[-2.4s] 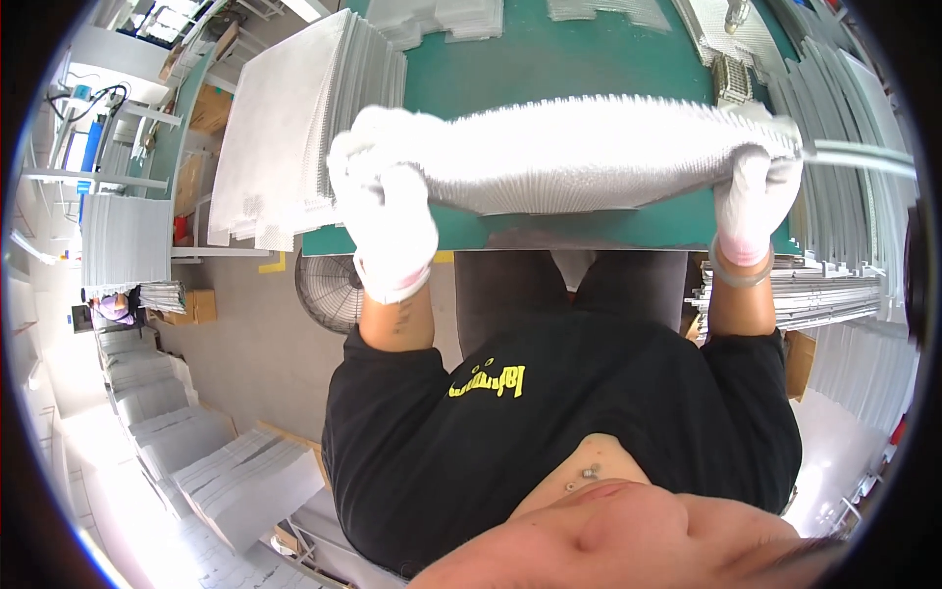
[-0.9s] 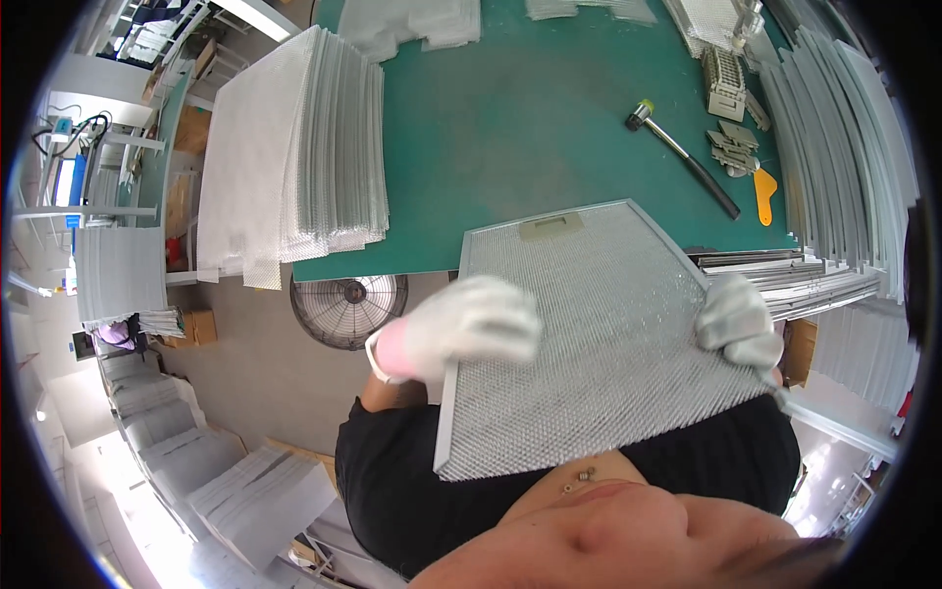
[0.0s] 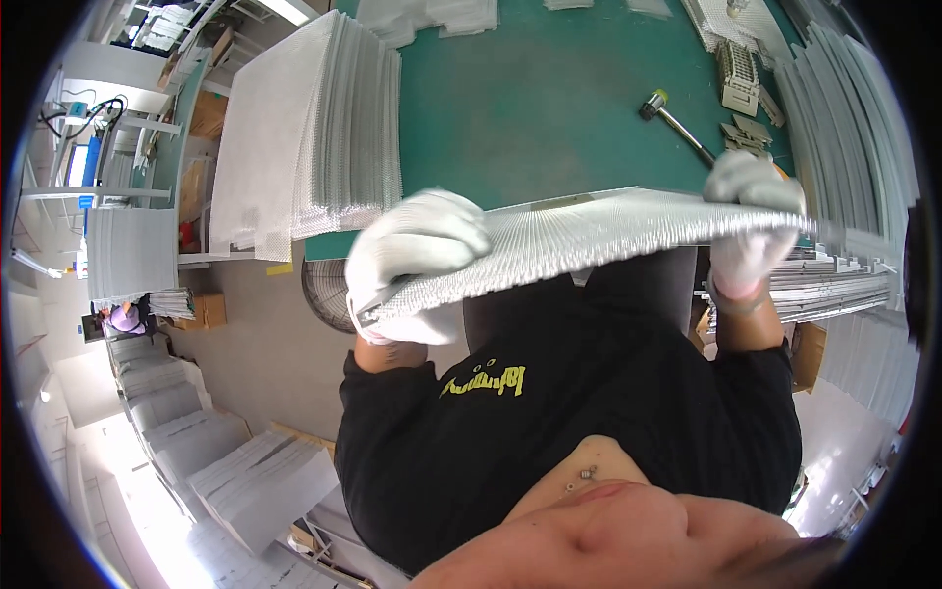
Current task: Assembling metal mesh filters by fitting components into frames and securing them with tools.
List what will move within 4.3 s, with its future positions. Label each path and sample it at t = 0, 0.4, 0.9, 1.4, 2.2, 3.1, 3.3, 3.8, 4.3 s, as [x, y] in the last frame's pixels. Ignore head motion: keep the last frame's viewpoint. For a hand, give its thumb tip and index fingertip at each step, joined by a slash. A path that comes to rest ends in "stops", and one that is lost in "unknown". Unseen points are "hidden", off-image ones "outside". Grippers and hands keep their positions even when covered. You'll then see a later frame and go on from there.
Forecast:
framed metal mesh filter: [581, 236] [559, 121] [597, 270] [606, 313] [586, 286] [548, 117] [553, 118] [541, 162] [517, 154]
left hand: [473, 287]/[478, 234] [422, 141]/[407, 117] [456, 380]/[479, 344] [493, 244]/[503, 221] [474, 325]/[495, 299] [393, 127]/[373, 121] [402, 123]/[383, 117] [423, 140]/[409, 126] [418, 116]/[315, 115]
right hand: [738, 219]/[745, 186] [587, 188]/[681, 147] [773, 250]/[781, 238] [739, 348]/[767, 321] [759, 316]/[762, 277] [693, 68]/outside [734, 66]/outside [689, 103]/[634, 70] [628, 87]/[530, 60]

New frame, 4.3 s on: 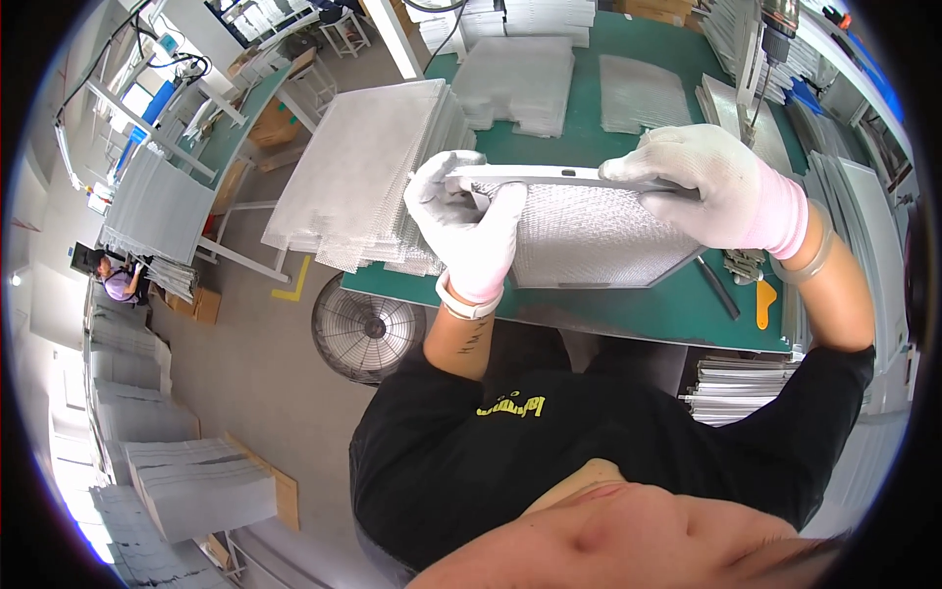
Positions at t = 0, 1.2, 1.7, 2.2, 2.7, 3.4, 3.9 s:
framed metal mesh filter: [589, 231] [578, 228] [578, 231] [568, 236] [601, 215] [595, 183] [594, 181]
small mallet with black handle: [705, 271] [705, 271] [705, 271] [705, 271] [705, 271] [748, 283] [702, 264]
left hand: [523, 188]/[451, 158] [478, 173]/[470, 151] [489, 180]/[486, 156] [503, 188]/[484, 166] [492, 165]/[484, 138] [697, 201]/[701, 187] [692, 198]/[689, 190]
right hand: [665, 200]/[614, 171] [553, 188]/[539, 160] [567, 194]/[537, 166] [598, 199]/[545, 163] [742, 159]/[744, 121] [743, 295]/[732, 275] [691, 288]/[675, 274]

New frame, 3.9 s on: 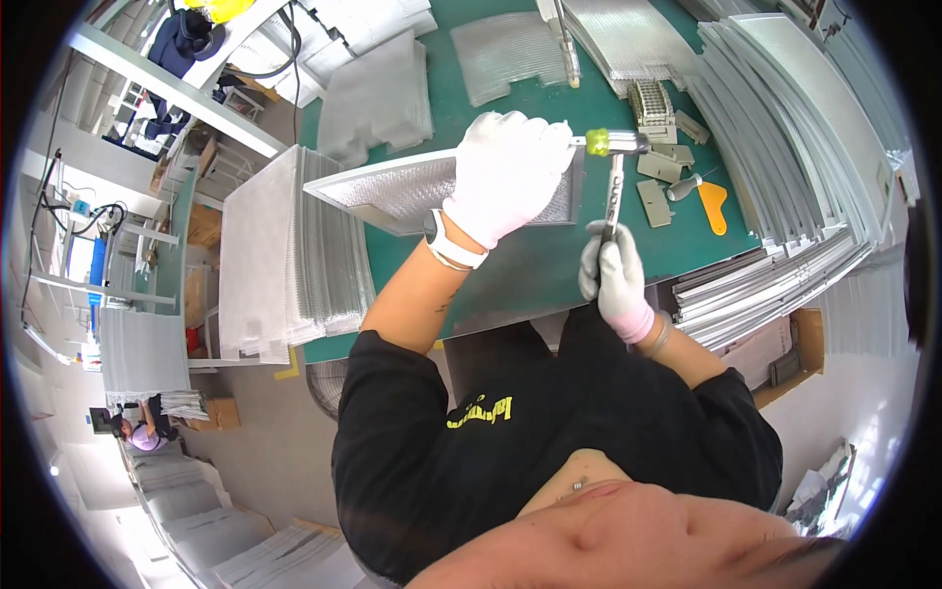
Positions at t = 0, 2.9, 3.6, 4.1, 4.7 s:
framed metal mesh filter: [449, 187] [447, 183] [442, 173] [463, 272] [570, 327]
orange power screwdriver with gray screw feeder: [559, 24] [443, 80] [515, 54] [509, 78] [465, 157]
left hand: [564, 151]/[558, 142] [592, 150]/[587, 134] [576, 171]/[566, 167] [483, 370]/[482, 354] [546, 315]/[527, 304]
right hand: [609, 241]/[590, 230] outside unknown

